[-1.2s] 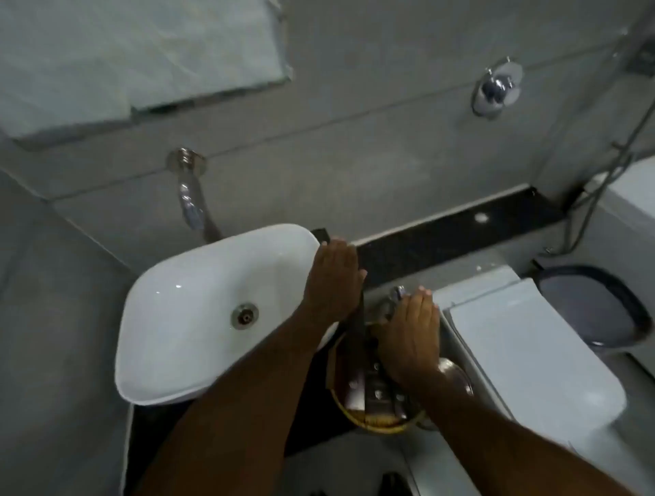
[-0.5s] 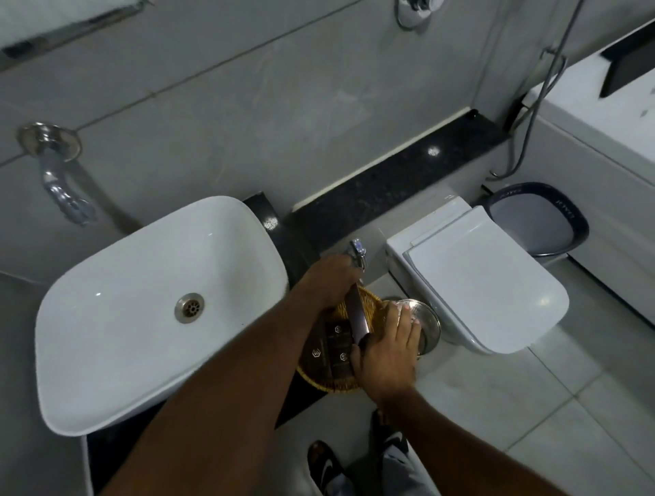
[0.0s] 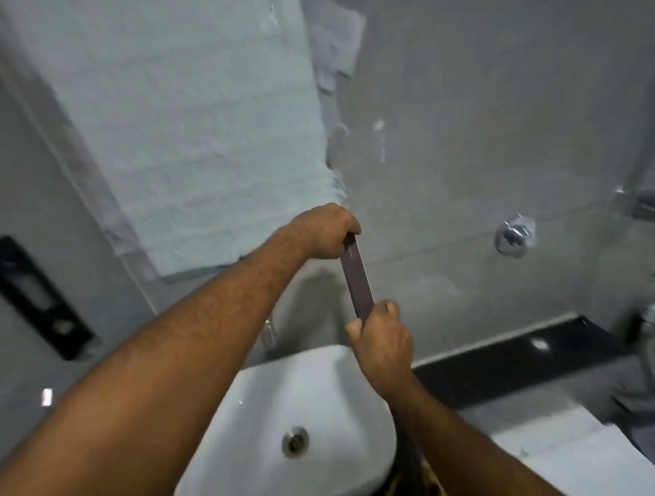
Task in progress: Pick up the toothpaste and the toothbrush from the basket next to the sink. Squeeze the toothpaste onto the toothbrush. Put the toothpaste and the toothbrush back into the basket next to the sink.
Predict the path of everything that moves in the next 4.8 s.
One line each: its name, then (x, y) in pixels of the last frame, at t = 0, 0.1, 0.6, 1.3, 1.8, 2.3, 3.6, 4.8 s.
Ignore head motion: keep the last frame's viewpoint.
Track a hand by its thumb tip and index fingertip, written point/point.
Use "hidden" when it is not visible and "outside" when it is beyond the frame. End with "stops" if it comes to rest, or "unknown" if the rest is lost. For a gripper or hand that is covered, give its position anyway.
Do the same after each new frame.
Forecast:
long brown cardboard box: (357, 278) (326, 245) (233, 204) (217, 192) (238, 171) (291, 158) (515, 377) outside
small toothpaste tube: hidden hidden hidden (231, 257) (221, 260) (185, 282) (492, 403) outside
white toothbrush: hidden hidden hidden hidden hidden (197, 244) (490, 376) (556, 484)
left hand: (335, 241)/(346, 241) (299, 199)/(310, 202) (191, 145)/(205, 140) (222, 237)/(243, 234) (208, 252)/(244, 255) (179, 281)/(195, 284) (495, 409)/(505, 418) outside
right hand: (362, 320)/(373, 322) (331, 291)/(343, 290) (246, 253)/(263, 244) (200, 129)/(201, 131) (260, 113)/(249, 112) (343, 173)/(336, 162) (515, 419)/(520, 398) outside

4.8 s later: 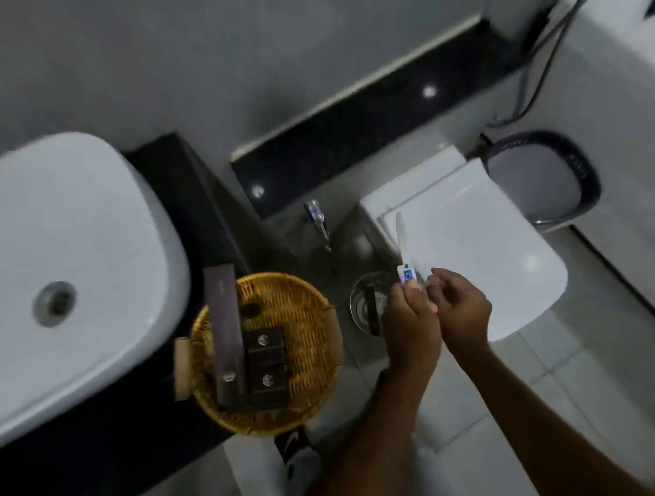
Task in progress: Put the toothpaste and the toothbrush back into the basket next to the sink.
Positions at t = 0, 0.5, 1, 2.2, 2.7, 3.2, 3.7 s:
small toothpaste tube: (408, 278) (154, 309) (123, 358) (198, 354) (198, 354) (287, 358) (293, 341)
white toothbrush: (403, 253) (161, 269) (256, 333) (283, 313) (281, 313) (286, 349) (272, 332)
left hand: (409, 281)/(421, 290) (100, 334)/(142, 376) (83, 386)/(123, 400) (179, 376)/(202, 384) (180, 374)/(204, 384) (280, 390)/(286, 391) (221, 402)/(202, 343)
right hand: (433, 283)/(426, 281) (189, 314)/(142, 288) (267, 373)/(278, 378) (274, 335)/(278, 347) (273, 327)/(272, 344) (283, 373)/(294, 374) (299, 372)/(313, 343)

